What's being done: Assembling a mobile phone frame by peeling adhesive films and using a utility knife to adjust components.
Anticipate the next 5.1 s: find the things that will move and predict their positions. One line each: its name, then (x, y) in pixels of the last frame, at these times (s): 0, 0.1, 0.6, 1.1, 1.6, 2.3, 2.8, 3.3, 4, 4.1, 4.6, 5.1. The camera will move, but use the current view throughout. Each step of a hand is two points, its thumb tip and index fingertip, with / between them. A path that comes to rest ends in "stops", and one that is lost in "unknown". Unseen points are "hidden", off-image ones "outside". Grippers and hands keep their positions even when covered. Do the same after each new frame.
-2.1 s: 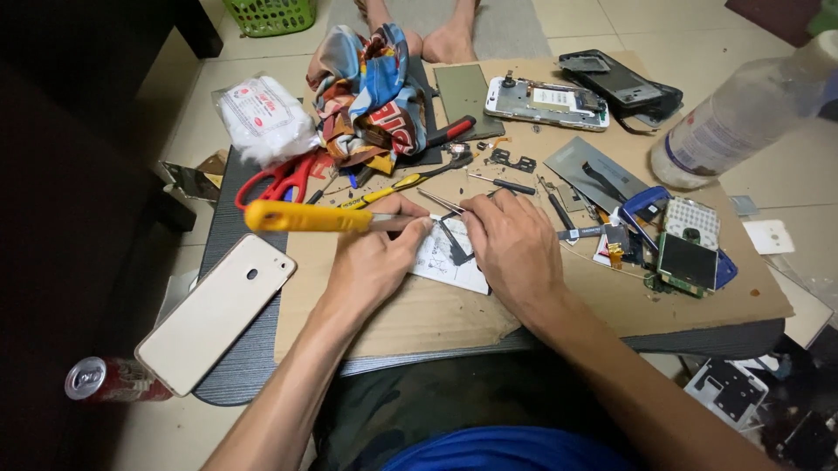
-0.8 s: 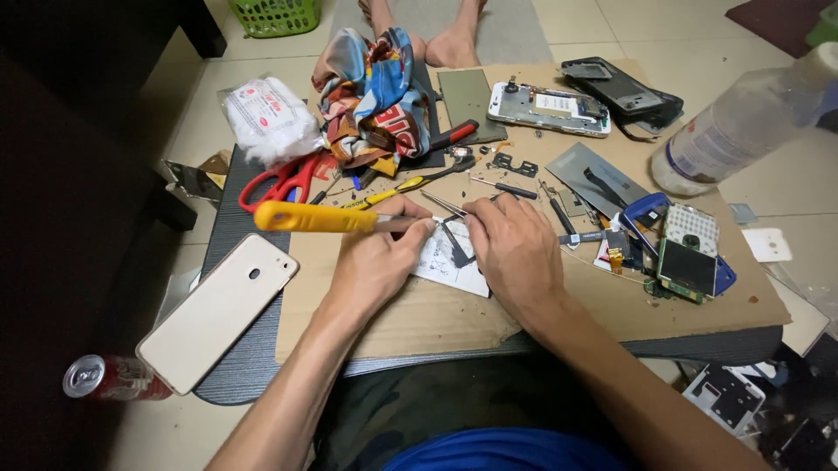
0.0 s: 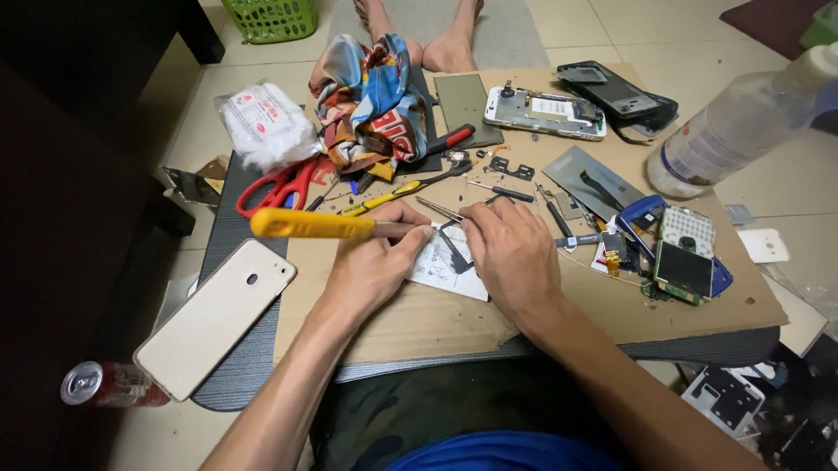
yellow-handled knife: (343, 226) (341, 226) (344, 229) (344, 230) (347, 230) (343, 210) (350, 208) (360, 226) (400, 289) (413, 322) stops
black-edged phone screen frame: (460, 246) (459, 245) (458, 246) (460, 245) (460, 243) (460, 244) (461, 242) (461, 243) (473, 233) (471, 232) (479, 226) (468, 233)
left hand: (421, 234)/(431, 230) (423, 233)/(431, 230) (423, 234)/(433, 231) (423, 234)/(433, 232) (425, 237)/(435, 236) (427, 237)/(434, 234) (433, 243)/(438, 238) (439, 253)/(444, 251) (370, 226)/(389, 225) (371, 225)/(390, 224) (428, 254)/(437, 239) (401, 237)/(410, 225)
right hand: (465, 216)/(462, 215) (464, 215)/(463, 214) (468, 216)/(463, 214) (467, 214)/(462, 213) (468, 213)/(464, 212) (466, 215)/(464, 213) (467, 214)/(463, 212) (467, 214)/(465, 214) (472, 213)/(492, 206) (468, 215)/(491, 214) (444, 239)/(442, 236) (465, 217)/(475, 202)

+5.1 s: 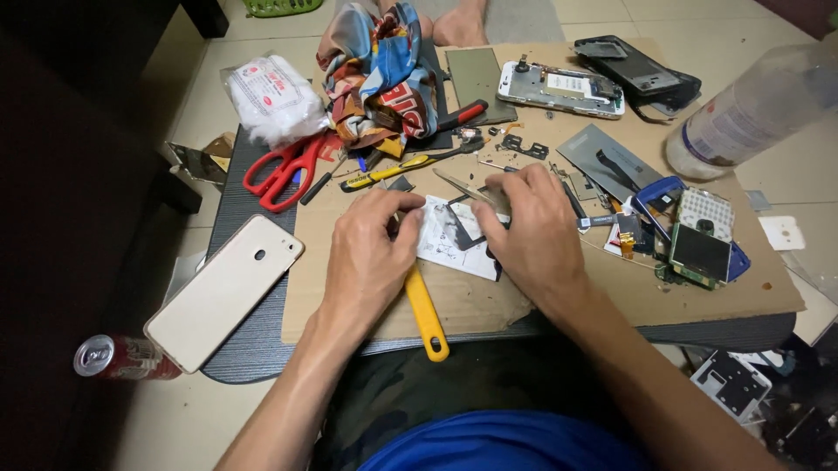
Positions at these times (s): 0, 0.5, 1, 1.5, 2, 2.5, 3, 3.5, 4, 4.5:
left hand: (413, 216)/(423, 204) (453, 222)/(459, 198) (438, 220)/(435, 222) (443, 220)/(433, 232) (452, 232)/(442, 238) (450, 230)/(441, 235) (447, 226)/(440, 231) (448, 227)/(443, 232) (434, 209)/(426, 215) (434, 210)/(426, 210)
right hand: (479, 198)/(490, 183) (459, 209)/(450, 199) (470, 203)/(468, 192) (470, 206)/(469, 194) (473, 202)/(470, 196) (471, 205)/(468, 197) stops

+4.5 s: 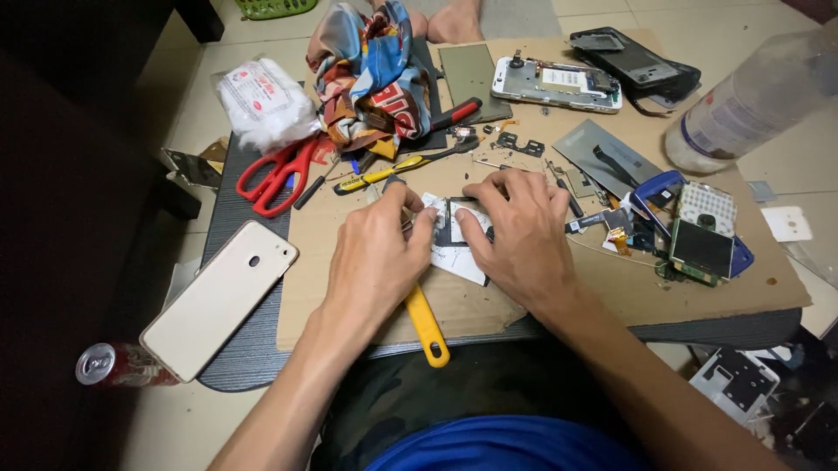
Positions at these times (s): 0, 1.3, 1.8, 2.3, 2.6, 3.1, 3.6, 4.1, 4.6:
left hand: (426, 213)/(419, 213) (424, 220)/(421, 229) (443, 223)/(433, 233) (439, 209)/(432, 217) (441, 207)/(432, 215) (441, 218)/(435, 225) (441, 212)/(435, 223) (442, 225)/(429, 228) (437, 215)/(428, 225)

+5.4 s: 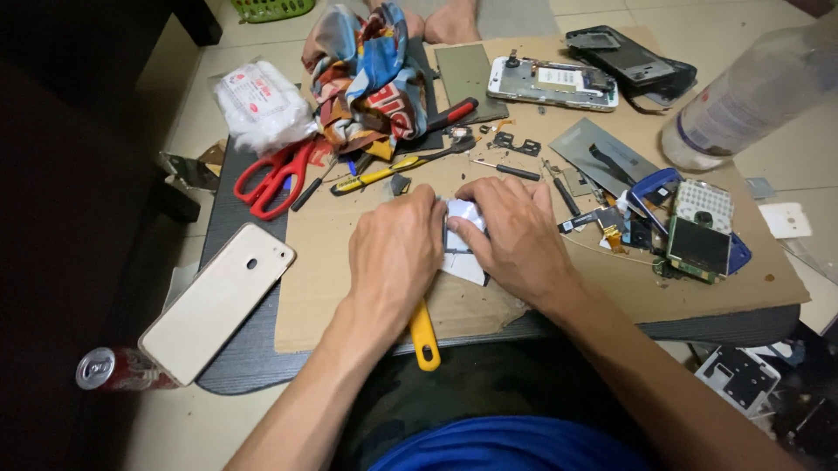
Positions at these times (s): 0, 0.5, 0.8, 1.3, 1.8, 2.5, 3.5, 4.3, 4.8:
left hand: (438, 204)/(430, 220) (441, 215)/(430, 228) (435, 216)/(429, 230) (433, 231)/(429, 228) (434, 227)/(429, 236) (438, 218)/(433, 228) (435, 219)/(430, 231) (438, 233)/(435, 243) (435, 219)/(436, 231)

